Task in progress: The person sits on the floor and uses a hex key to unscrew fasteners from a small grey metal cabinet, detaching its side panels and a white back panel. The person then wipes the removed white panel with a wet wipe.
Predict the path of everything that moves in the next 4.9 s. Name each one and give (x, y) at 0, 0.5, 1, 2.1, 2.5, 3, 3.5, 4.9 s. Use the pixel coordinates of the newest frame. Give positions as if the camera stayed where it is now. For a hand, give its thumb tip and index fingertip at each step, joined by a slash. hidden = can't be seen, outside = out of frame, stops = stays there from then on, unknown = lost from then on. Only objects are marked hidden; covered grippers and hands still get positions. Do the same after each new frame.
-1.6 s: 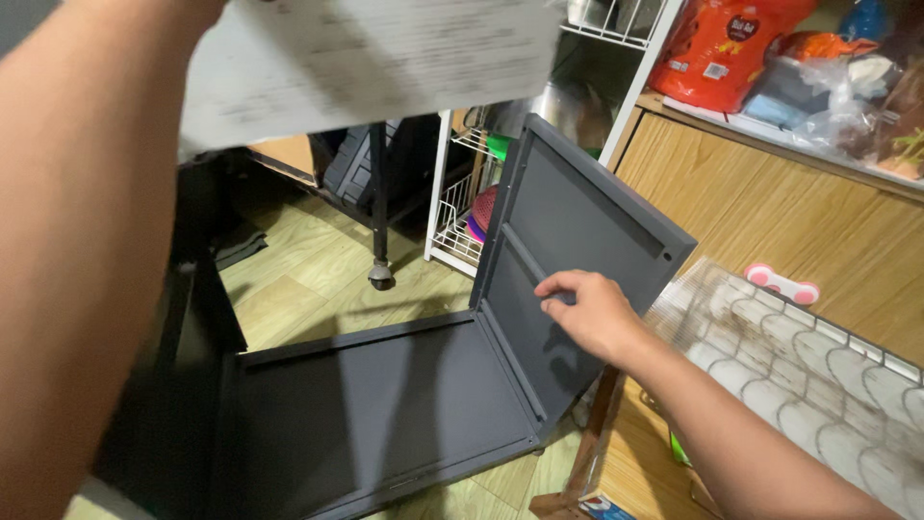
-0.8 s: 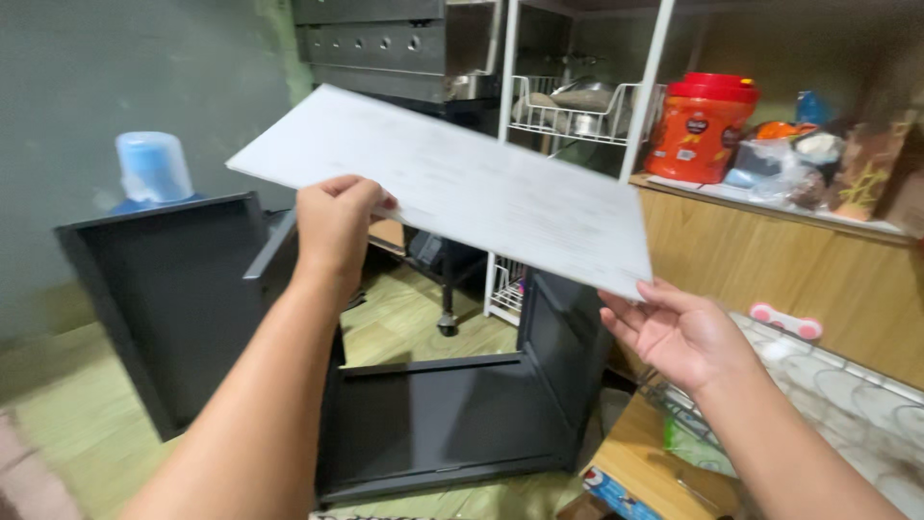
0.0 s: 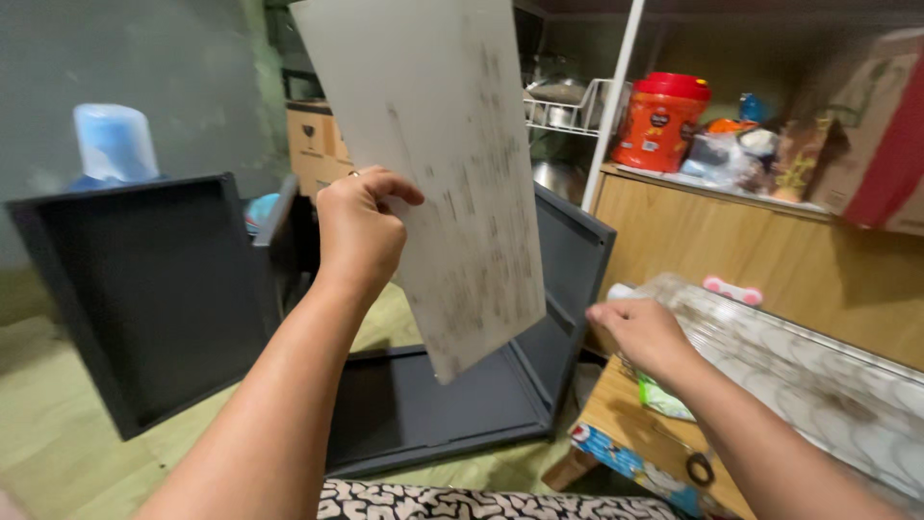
white ribbed panel: (440, 173) (511, 278) (489, 376) (523, 312) (517, 287) (676, 233) (817, 379) (810, 373)
grey wire dish rack: (787, 397) (787, 397) (787, 397) (787, 397) (787, 397) (787, 397) (787, 397) (826, 448)
left hand: (381, 214)/(414, 193) (443, 303)/(474, 294) (434, 393)/(453, 396) (466, 309)/(467, 290) (557, 308)/(572, 302) (631, 322)/(656, 289) (671, 369)/(657, 374) (631, 410)/(636, 422)
right hand: (592, 313)/(588, 304) (589, 340)/(604, 310) (558, 378)/(557, 371) (638, 322)/(624, 325) (692, 306)/(669, 304) (852, 355)/(826, 335) outside (764, 457)/(754, 416)

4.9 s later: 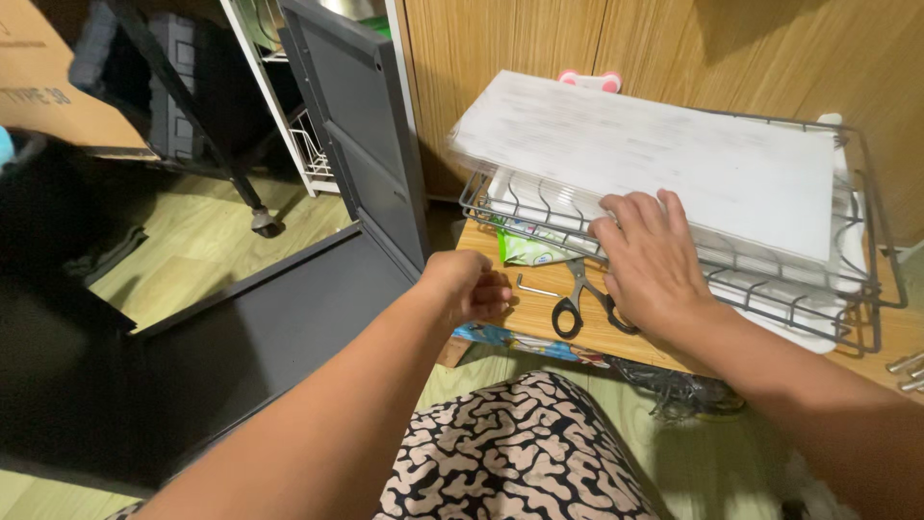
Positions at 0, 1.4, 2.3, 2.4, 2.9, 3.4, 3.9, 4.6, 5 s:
green wet wipes pack: (537, 246) (514, 262) (497, 272) stops
left hand: (485, 262)/(493, 272) (434, 281)/(432, 286) (433, 306)/(431, 309) (432, 306)/(433, 309) (423, 310)/(424, 314) (431, 309)/(427, 318) (470, 304)/(451, 268) (472, 313)/(456, 276) (470, 311)/(466, 275)
right hand: (614, 268)/(597, 229) (621, 264)/(603, 210) (571, 271)/(556, 267) (581, 278)/(559, 271) (614, 252)/(597, 244) (609, 263)/(597, 254) (542, 259)/(553, 259) (539, 263)/(555, 263) (535, 257)/(543, 261)

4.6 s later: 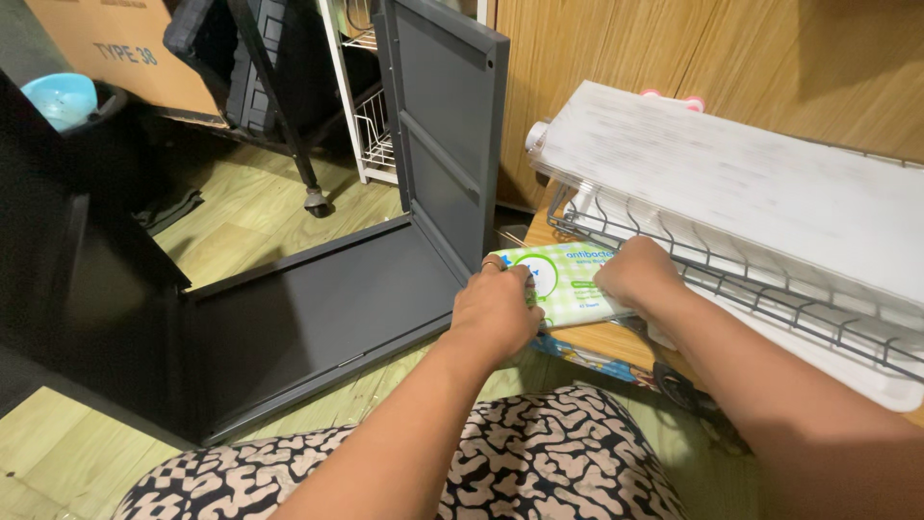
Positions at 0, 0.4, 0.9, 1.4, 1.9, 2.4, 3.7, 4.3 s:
left hand: (538, 318)/(523, 279) (535, 316)/(533, 280) (532, 314)/(558, 290) (534, 317)/(552, 288) (540, 338)/(540, 274) (533, 342)/(539, 284) stops
right hand: (602, 279)/(618, 281) (598, 272)/(607, 277) (594, 263)/(596, 272) (543, 263)/(543, 268) (553, 258)/(549, 258) (586, 270)/(587, 273) (591, 259)/(602, 254) (599, 249)/(599, 250)

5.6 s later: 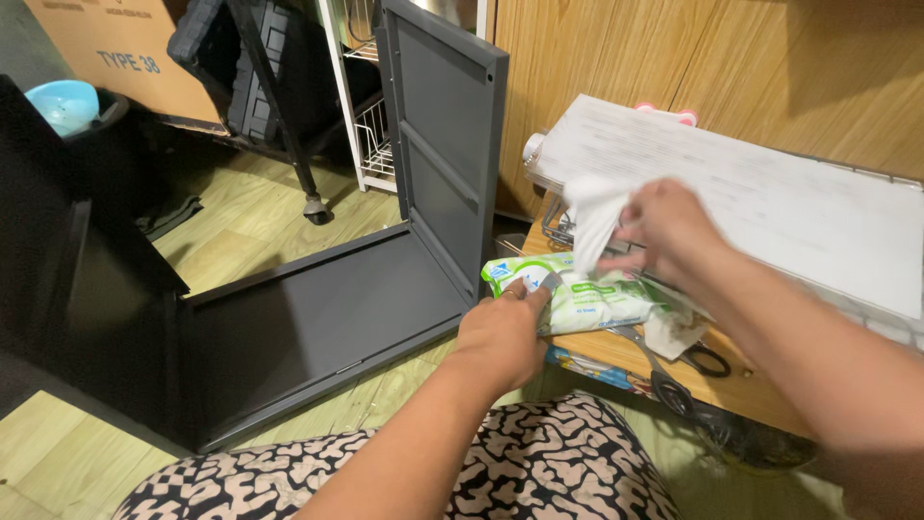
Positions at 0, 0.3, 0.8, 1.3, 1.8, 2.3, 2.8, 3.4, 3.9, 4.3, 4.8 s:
white wet wipe: (595, 214) (650, 171) (691, 238) (606, 256) (588, 220) (549, 232) (526, 238) (506, 257) (529, 237) (548, 279) (594, 255)
left hand: (535, 347)/(542, 289) (539, 344)/(547, 284) (571, 335)/(578, 258) (569, 213)/(567, 230) (514, 133)/(530, 160) (492, 196)/(462, 173) (506, 199)/(485, 190) (437, 159)/(437, 155) (441, 149)/(444, 144) (528, 220)/(488, 192) (535, 209)/(534, 225)
right hand: (633, 199)/(627, 196) (691, 143)/(659, 139) (727, 206)/(698, 196) (614, 239)/(593, 217) (609, 220)/(577, 171) (560, 173)/(525, 179) (532, 186)/(548, 164) (530, 216)/(545, 200) (607, 194)/(583, 188) (567, 225)/(542, 209) (628, 200)/(592, 212)

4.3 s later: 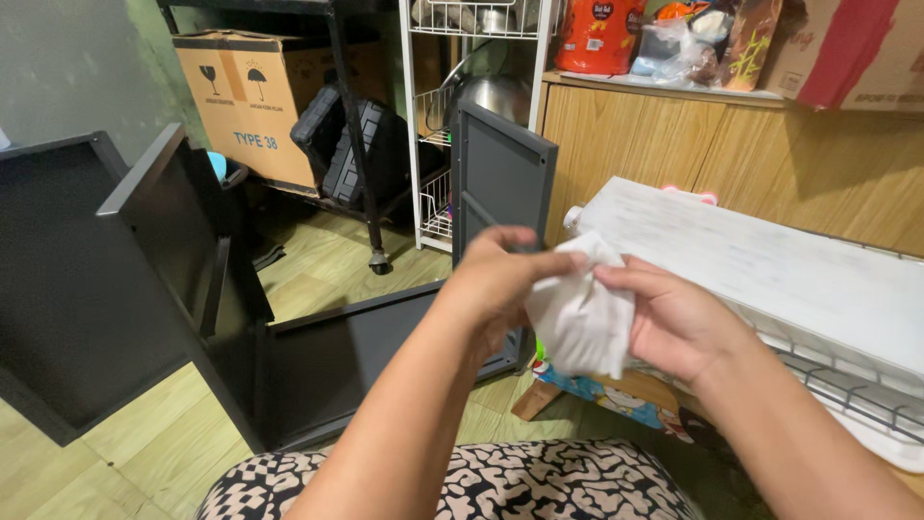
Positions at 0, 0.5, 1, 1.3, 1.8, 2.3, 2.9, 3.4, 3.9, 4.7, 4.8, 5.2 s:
white ribbed panel: (758, 264) (758, 264) (758, 264) (758, 264) (758, 264) (760, 258) (749, 254) (719, 236) (704, 208) (717, 167) (730, 147) (684, 125)
white wet wipe: (585, 311) (621, 296) (656, 319) (757, 325) (828, 327) (835, 323) (819, 329) (810, 283) (780, 240) (835, 217) (855, 198) (824, 170)
left hand: (571, 261)/(539, 242) (576, 255)/(575, 268) (594, 287)/(577, 292) (607, 278)/(588, 283) (617, 303)/(611, 308) (617, 307)/(611, 313) (589, 281)/(581, 282) (570, 282)/(567, 288) (560, 269)/(557, 276) (577, 258)/(572, 263) (576, 234)/(572, 244) (433, 96)/(480, 144)
right hand: (600, 270)/(580, 259) (650, 256)/(621, 265) (704, 283)/(678, 292) (851, 277)/(838, 276) (864, 310)/(877, 319) (855, 347)/outside (836, 338)/(873, 317) (709, 301)/(720, 276) (714, 278)/(703, 261) (745, 194)/(741, 189) (764, 171)/(769, 164) (734, 175)/(734, 163)

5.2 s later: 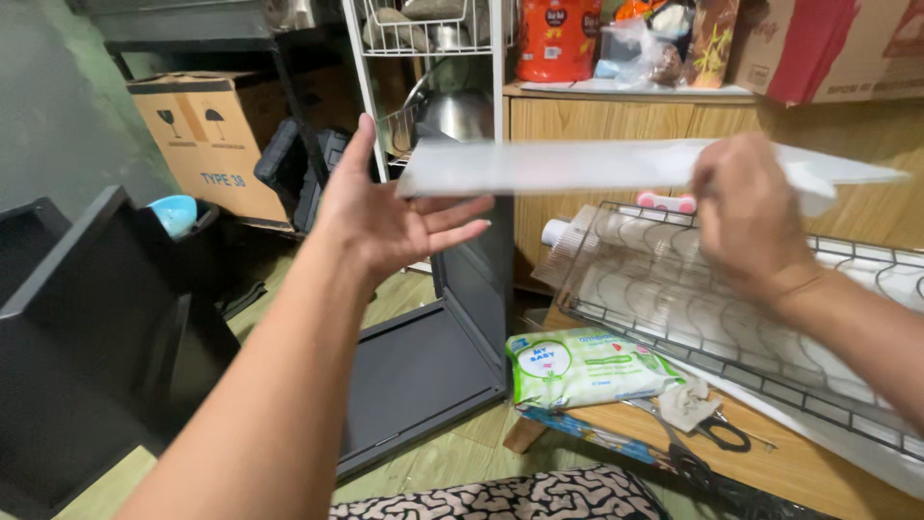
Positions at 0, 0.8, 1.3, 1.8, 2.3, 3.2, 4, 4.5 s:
white ribbed panel: (642, 165) (487, 205) (528, 247) (543, 273) (553, 328) (540, 326) (540, 314) (476, 283)
white wet wipe: (808, 185) (414, 278) (373, 283) (458, 256) (392, 271) (411, 230) (404, 269) (593, 223)
left hand: (386, 138)/(444, 179) (280, 287)/(329, 272) (334, 291)/(363, 261) (336, 312)/(369, 287) (338, 340)/(366, 300) (332, 336)/(365, 307) (317, 326)/(346, 303) (242, 331)/(287, 297)
right hand: (714, 193)/(712, 181) (363, 343)/(364, 254) (364, 342)/(347, 272) (425, 287)/(432, 229) (342, 323)/(329, 266) (361, 286)/(375, 207) (359, 350)/(374, 265) (525, 231)/(570, 180)

